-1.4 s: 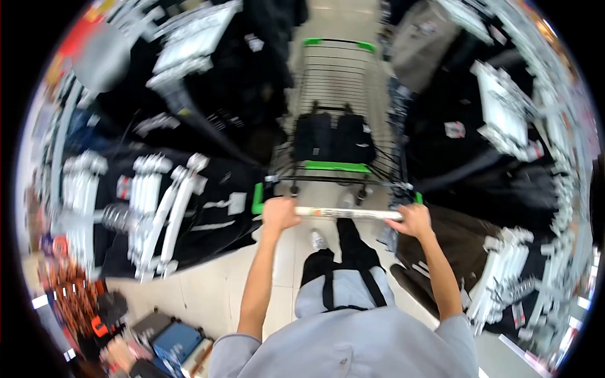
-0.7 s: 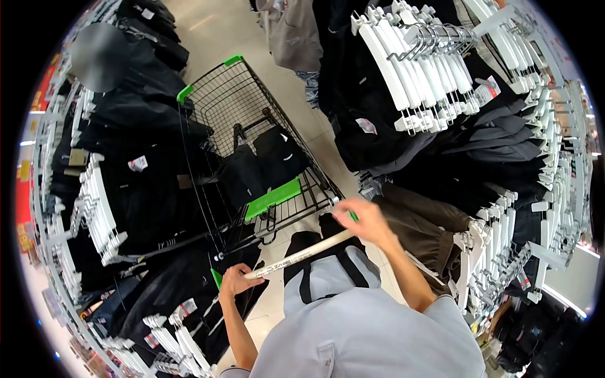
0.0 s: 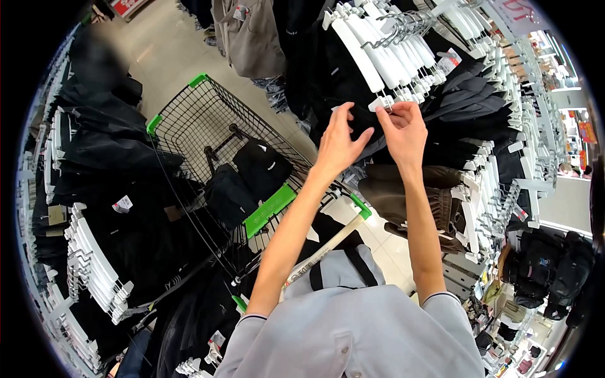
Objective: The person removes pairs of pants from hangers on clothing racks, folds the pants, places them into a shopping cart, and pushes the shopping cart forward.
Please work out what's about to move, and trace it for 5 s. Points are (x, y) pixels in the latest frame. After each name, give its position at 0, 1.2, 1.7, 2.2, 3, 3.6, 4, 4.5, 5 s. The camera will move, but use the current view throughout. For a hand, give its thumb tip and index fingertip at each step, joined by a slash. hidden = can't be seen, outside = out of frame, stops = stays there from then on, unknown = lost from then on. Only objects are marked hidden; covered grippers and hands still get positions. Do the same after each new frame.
black pants with small logo: (333, 90) (331, 97) (329, 97) (316, 105) (315, 100) (311, 146) (327, 146) (372, 156) (353, 130)
left hand: (370, 131)/(352, 106) (350, 129)/(338, 131) (339, 128)/(328, 136) (335, 132)/(325, 141) (318, 138)/(311, 147) (384, 153)/(379, 150) (416, 165)/(409, 161) (338, 165)/(341, 96) (321, 134)/(318, 115)
right hand: (380, 108)/(393, 108) (392, 75)/(415, 88) (320, 35)/(328, 30) (310, 42)/(336, 35) (308, 27)/(334, 27) (328, 161)/(335, 138) (366, 178)/(363, 158) (407, 184)/(397, 151) (416, 136)/(407, 99)

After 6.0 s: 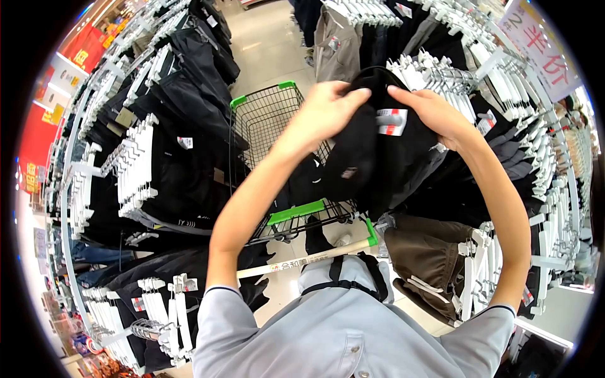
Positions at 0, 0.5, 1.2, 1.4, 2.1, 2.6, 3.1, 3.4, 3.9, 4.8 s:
black pants with small logo: (373, 146) (380, 127) (322, 212) (314, 212) (330, 238) (326, 228) (319, 215) (309, 181) (326, 174) (305, 166)
left hand: (366, 92)/(365, 100) (331, 128)/(356, 122) (287, 156)/(329, 148) (272, 151)/(312, 142) (314, 186)/(303, 205) (300, 195)/(306, 198) (298, 172)/(307, 174) (284, 148)/(294, 146) (332, 201)/(329, 181) (300, 168)/(300, 169)
right hand: (390, 93)/(390, 111) (389, 119)/(387, 108) (365, 252)/(347, 240) (370, 254)/(337, 241) (354, 244)/(325, 236) (350, 232)/(324, 216) (348, 227)/(327, 216) (353, 216)/(332, 208) (335, 170)/(320, 141) (317, 170)/(318, 157)

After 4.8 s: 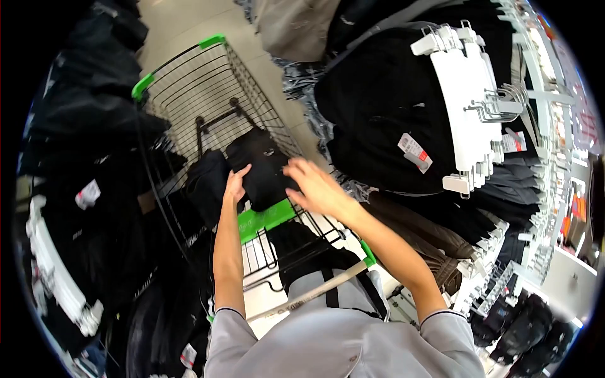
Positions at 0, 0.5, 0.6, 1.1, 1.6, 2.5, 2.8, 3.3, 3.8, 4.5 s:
black pants with small logo: (383, 113) (383, 113) (383, 113) (383, 113) (374, 118) (373, 119) (370, 123) (364, 131) (366, 131) (363, 125)
left hand: (250, 165)/(247, 160) (254, 170)/(231, 173) (263, 174)/(237, 169) (368, 197)/(364, 186) (420, 199)/(416, 184) (406, 192)/(404, 178) (399, 195)/(397, 184) (388, 201)/(382, 184) (391, 201)/(384, 186) (379, 186)/(372, 177)
right hand: (290, 193)/(287, 172) (382, 217)/(387, 206) (414, 211)/(420, 205) (454, 187)/(456, 184) (457, 195)/(467, 179) (486, 194)/(497, 201) (448, 75)/(450, 75) (414, 85)/(419, 85) (417, 56)/(419, 59) (434, 61)/(431, 58)

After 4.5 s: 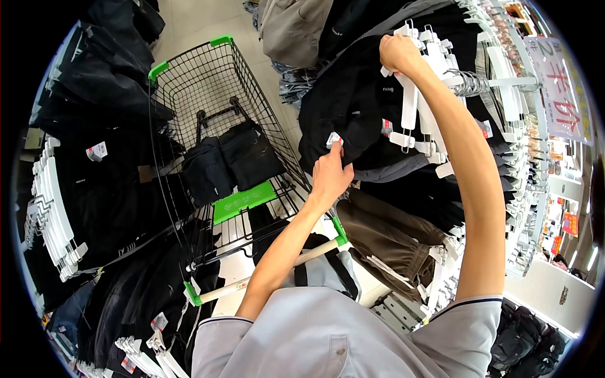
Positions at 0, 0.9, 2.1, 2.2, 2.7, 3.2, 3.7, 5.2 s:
black pants with small logo: (340, 118) (324, 157) (365, 208) (364, 203) (368, 195) (356, 190) (375, 194) (283, 197)
left hand: (345, 161)/(339, 153) (379, 176)/(369, 169) (334, 197)/(341, 179) (335, 195)/(340, 179) (341, 183)/(334, 173) (398, 197)/(384, 195) (412, 238)/(406, 203) (262, 163)/(297, 154)
right hand: (394, 57)/(393, 56) (332, 155)/(342, 140) (416, 228)/(427, 214) (416, 218)/(429, 203) (432, 193)/(436, 185) (419, 181)/(420, 169) (408, 189)/(411, 176) (281, 174)/(250, 138)

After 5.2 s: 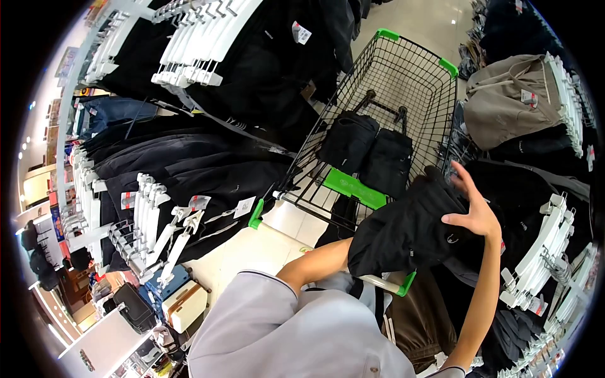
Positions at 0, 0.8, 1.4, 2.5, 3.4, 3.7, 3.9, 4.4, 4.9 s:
wire shopping cart with green trim: (372, 149) (372, 149) (372, 149) (390, 142) (393, 138) (386, 131) stops
black pants with small logo: (411, 227) (393, 156) (383, 138) stops
black drawstring pants with white lettering: (269, 71) (269, 71) (269, 71) (269, 71) (269, 71) (269, 71) (269, 71) (269, 78) (271, 83)
left hand: (415, 187)/(439, 206) (382, 175)/(369, 180) (331, 158)/(326, 150) (301, 181)/(294, 191) (308, 174)/(304, 188) (303, 167)/(294, 169) (252, 122)/(232, 117) (219, 88)/(215, 91) (215, 98)/(213, 99)
right hand: (446, 218)/(451, 174) (404, 153)/(408, 142) (374, 217)/(374, 215) (404, 236)/(405, 227) (415, 224)/(415, 215) (411, 220)/(413, 207) (405, 179)/(408, 166) (208, 80)/(195, 73) (198, 87)/(192, 76)

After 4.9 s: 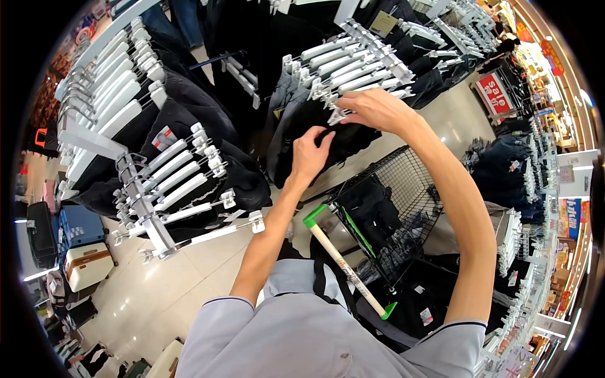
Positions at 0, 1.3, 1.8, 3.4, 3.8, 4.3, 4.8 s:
black drawstring pants with white lettering: (345, 142) (346, 137) (330, 164) (482, 169) (486, 162) (497, 158) (514, 170)
left hand: (333, 133)/(325, 130) (326, 151)/(317, 148) (357, 140)/(348, 135) (562, 118)/(560, 87) (572, 105)/(565, 76) unknown
right hand: (345, 122)/(344, 107) (403, 113)/(407, 105) (374, 184)/(369, 167) (572, 228)/(582, 237) (577, 220)/(584, 217) (587, 210)/(582, 209) unknown

